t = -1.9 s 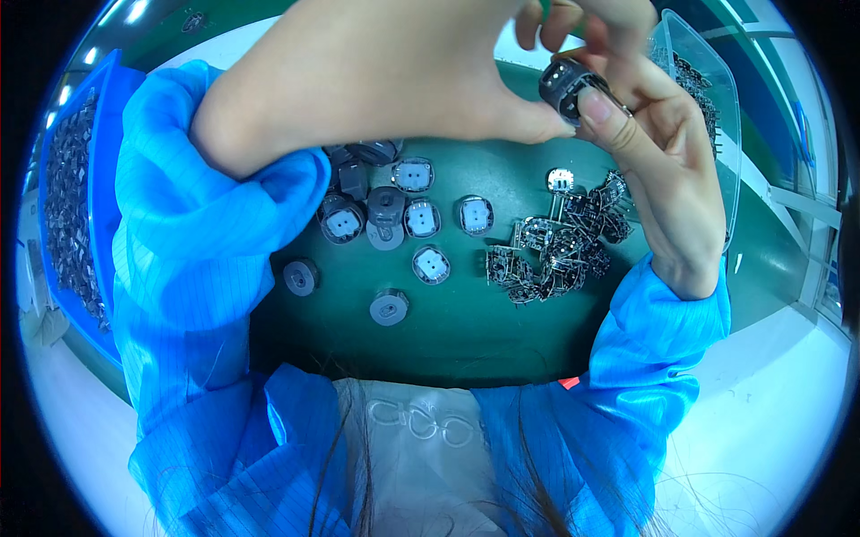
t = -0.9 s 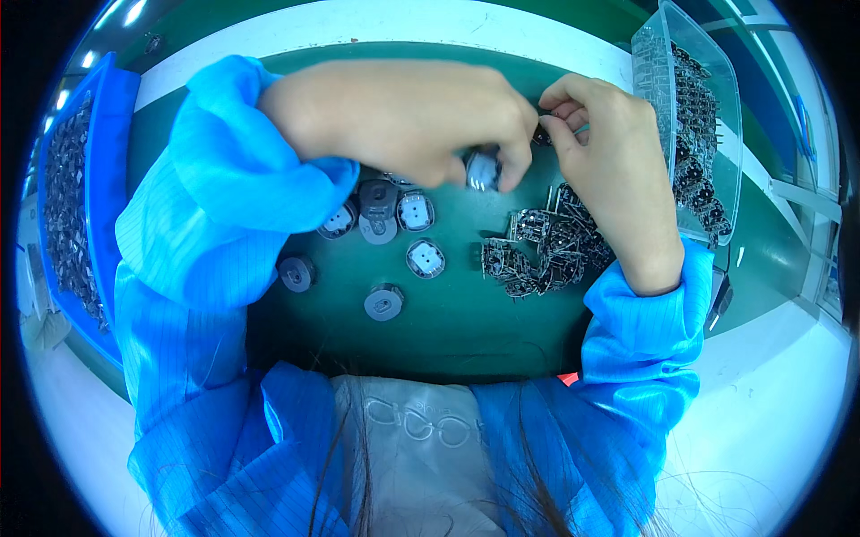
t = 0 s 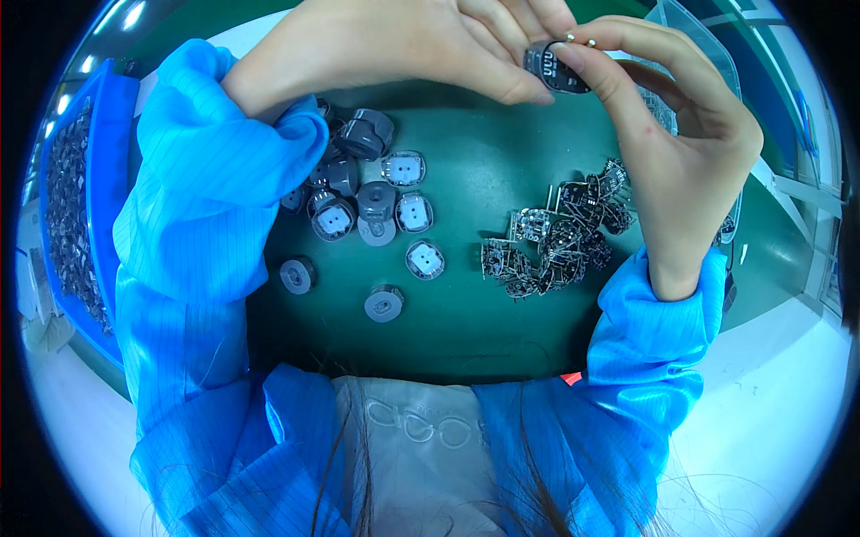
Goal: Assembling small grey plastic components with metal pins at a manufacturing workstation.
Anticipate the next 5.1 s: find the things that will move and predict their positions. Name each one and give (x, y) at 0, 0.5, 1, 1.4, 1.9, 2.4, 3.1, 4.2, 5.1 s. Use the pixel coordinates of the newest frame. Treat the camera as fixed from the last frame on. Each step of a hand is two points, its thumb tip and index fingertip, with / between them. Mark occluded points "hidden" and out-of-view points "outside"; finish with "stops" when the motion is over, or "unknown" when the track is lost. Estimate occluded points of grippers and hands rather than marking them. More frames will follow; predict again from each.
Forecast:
grey plastic housing: (548, 64) (549, 82) (529, 50) (583, 81) (604, 83) (603, 65) (561, 53) hidden hidden
small circuit board with metal pins: (567, 67) (570, 83) (700, 68) (608, 84) (628, 87) (626, 66) (573, 58) hidden hidden
grey plastic housing: (414, 212) (414, 212) (414, 212) (414, 212) (414, 212) (414, 212) (414, 212) (414, 212) (524, 173)
left hand: (521, 97)/(554, 54) (524, 127)/(548, 76) (505, 84)/(531, 43) (535, 127)/(580, 74) (549, 123)/(589, 60) (552, 109)/(600, 42) (516, 100)/(588, 80) (397, 187)/(450, 145) (515, 209)/(532, 159)
right hand: (579, 57)/(583, 35) (583, 77)/(583, 59) (710, 71)/(713, 47) (639, 73)/(640, 41) (653, 73)/(671, 51) (625, 65)/(652, 12) (549, 82)/(524, 27) (530, 207)/(520, 183) (558, 184)/(573, 163)

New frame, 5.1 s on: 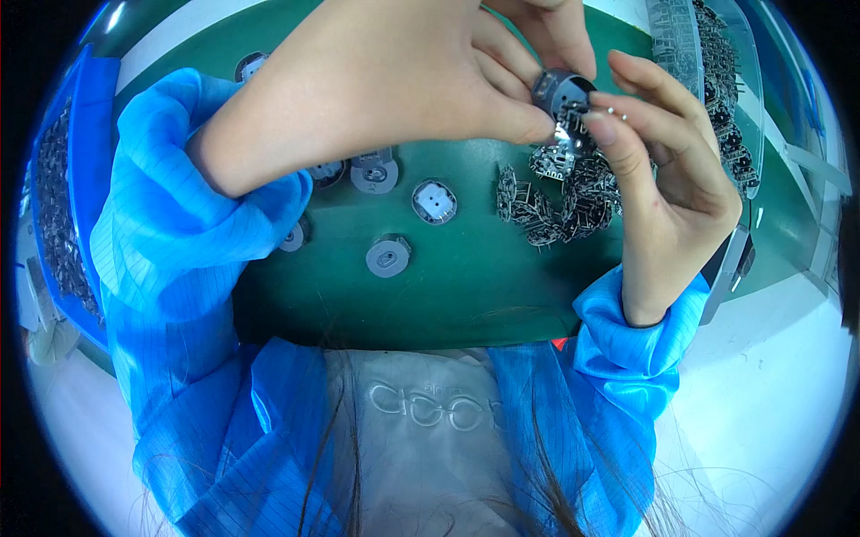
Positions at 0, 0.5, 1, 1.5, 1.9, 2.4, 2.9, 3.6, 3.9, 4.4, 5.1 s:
grey plastic housing: (562, 94) (559, 121) hidden hidden hidden (546, 40) (573, 98) (572, 137) (560, 154) (561, 157) hidden
small circuit board with metal pins: (576, 128) (575, 128) hidden hidden hidden hidden (573, 102) (582, 145) (573, 162) (575, 163) hidden
left hand: (548, 140)/(565, 84) (543, 149)/(547, 97) (555, 138)/(590, 119) outside outside (585, 88)/(574, 29) (572, 153)/(640, 99) (550, 161)/(603, 131) (553, 169)/(604, 146) (542, 158)/(566, 129) outside
right hand: (592, 116)/(608, 93) (589, 120)/(605, 101) (566, 159)/(561, 103) (568, 167)/(573, 126) (564, 155)/(559, 132) (616, 110)/(603, 93) (612, 123)/(593, 63) (569, 145)/(554, 95) (567, 157)/(559, 113) (564, 164)/(558, 99) (557, 136)/(570, 115)

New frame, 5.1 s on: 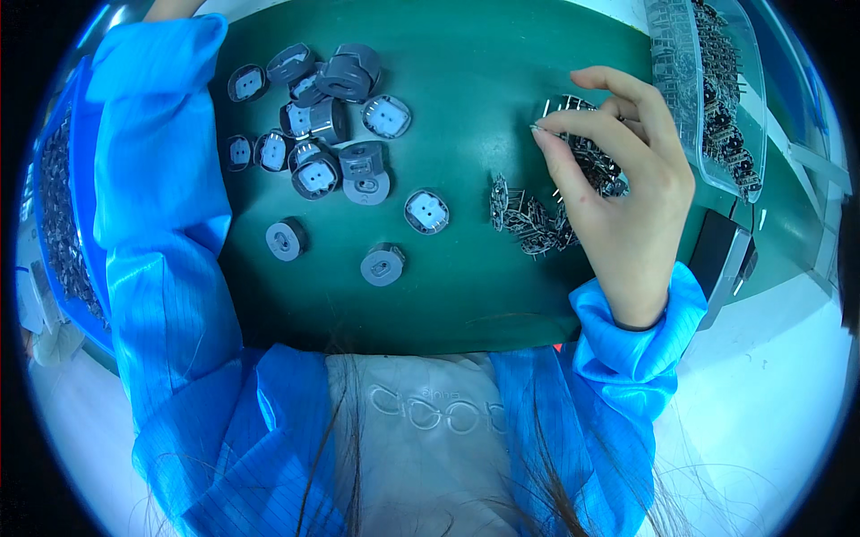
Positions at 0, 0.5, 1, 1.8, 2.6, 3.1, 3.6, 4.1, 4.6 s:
grey plastic housing: (386, 117) (420, 100) (507, 95) (551, 128) (533, 24) hidden hidden hidden hidden
small circuit board with metal pins: (564, 118) (564, 113) (587, 133) (568, 141) (545, 30) hidden hidden hidden hidden
grey plastic housing: (426, 211) (426, 211) (426, 211) (426, 211) (426, 211) (426, 211) (444, 131) (493, 103) (552, 120)
small circuit board with metal pins: hidden hidden hidden hidden (579, 112) (594, 95) (611, 107) (569, 124) (569, 132)
left hand: outside (372, 149)/(430, 90) (505, 144)/(542, 89) (530, 170)/(561, 104) (511, 36)/(547, 6) unknown
right hand: (544, 139)/(556, 118) (558, 146)/(585, 121) (568, 139)/(593, 112) (577, 140)/(595, 122) (582, 115)/(590, 69) (590, 107)/(592, 80) (585, 125)/(579, 82) (570, 131)/(573, 101) (591, 135)/(598, 111)

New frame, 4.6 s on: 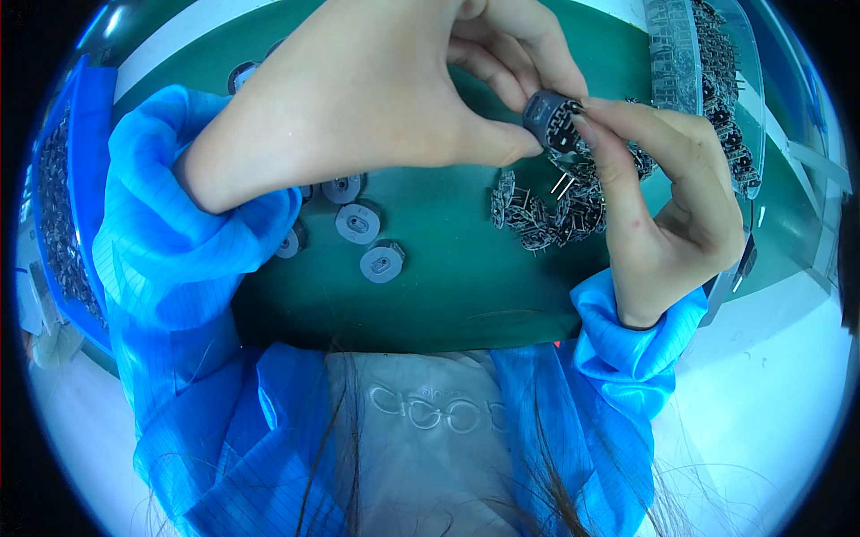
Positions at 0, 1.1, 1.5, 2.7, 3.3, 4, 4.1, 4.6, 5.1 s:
grey plastic housing: (548, 117) (541, 129) (558, 117) hidden hidden hidden hidden outside outside
small circuit board with metal pins: (566, 129) (552, 139) (577, 123) hidden hidden hidden hidden hidden hidden
small circuit board with metal pins: hidden hidden hidden hidden (607, 112) (587, 121) (584, 122) (599, 94) (597, 86)
left hand: (546, 164)/(593, 106) (522, 148)/(569, 115) (550, 169)/(601, 122) (484, 2)/outside outside outside outside unknown
right hand: (587, 132)/(595, 108) (568, 134)/(587, 129) (574, 120)/(601, 62) (608, 102)/(607, 72) (601, 123)/(610, 100) (584, 132)/(586, 105) (579, 132)/(583, 104) (586, 103)/(595, 75) (585, 95)/(593, 65)

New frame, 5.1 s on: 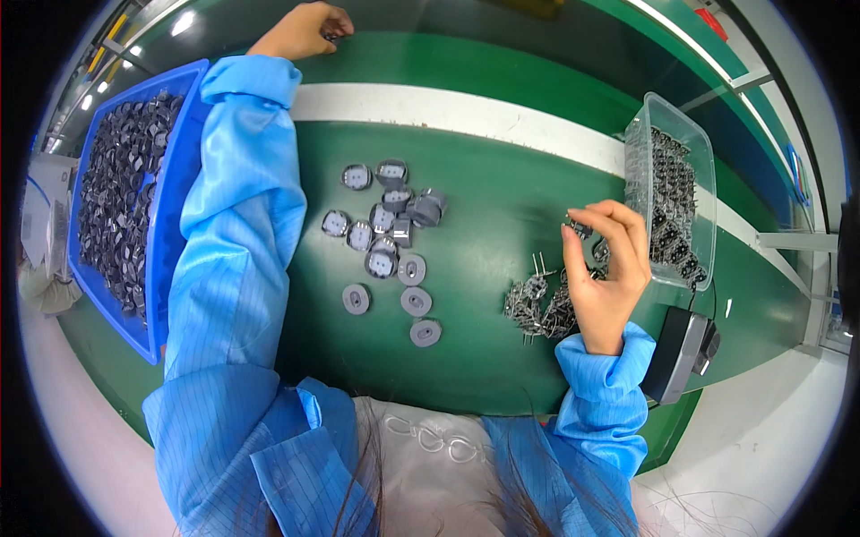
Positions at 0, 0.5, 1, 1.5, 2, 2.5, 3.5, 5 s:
grey plastic housing: (332, 32) (303, 57) hidden hidden hidden hidden hidden hidden
grey plastic housing: (356, 176) (361, 178) (511, 216) (552, 244) (551, 248) (548, 250) (556, 258) hidden
small circuit board with metal pins: (578, 226) (576, 236) (575, 237) (566, 245) (565, 247) (560, 253) (570, 264) hidden
left hand: (328, 45)/(343, 30) (369, 165)/(401, 130) (502, 218)/(526, 194) (540, 267)/(559, 235) (544, 265)/(567, 236) (535, 262)/(558, 237) (550, 275)/(568, 259) (427, 64)/(450, 25)
right hand: (570, 232)/(576, 212) (576, 239)/(585, 226) (578, 235)/(590, 225) (573, 238)/(583, 227) (577, 240)/(582, 233) (569, 243)/(577, 237) (564, 265)/(548, 226) (544, 267)/(562, 242)

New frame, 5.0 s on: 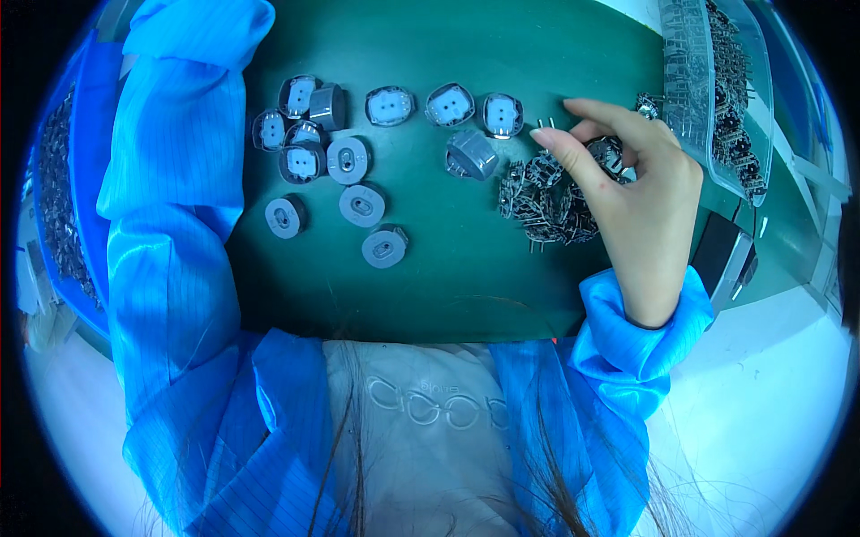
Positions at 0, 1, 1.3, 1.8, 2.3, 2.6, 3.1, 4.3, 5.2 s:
grey plastic housing: (503, 115) (504, 127) (523, 112) (574, 113) (571, 128) (587, 132) (570, 139) hidden hidden
small circuit board with metal pins: hidden (596, 119) (596, 118) (588, 121) (585, 133) (601, 140) (589, 145) hidden hidden
grey plastic housing: (450, 105) (450, 105) (450, 105) (450, 105) (450, 105) (450, 105) (450, 105) (450, 105) (556, 92)
small circuit board with metal pins: hidden hidden hidden hidden hidden hidden hidden (609, 139) (633, 123)
left hand: outside (484, 154)/(553, 95) (509, 145)/(568, 70) (581, 155)/(602, 76) (569, 180)/(591, 125) (565, 158)/(598, 106) (542, 154)/(592, 127) unknown
right hand: (555, 138)/(580, 104) (603, 112)/(610, 90) (595, 113)/(607, 86) (606, 114)/(609, 96) (604, 133)/(610, 114) (608, 136)/(618, 106) (578, 135)/(575, 99) (599, 134)/(613, 116) (623, 130)/(601, 85)

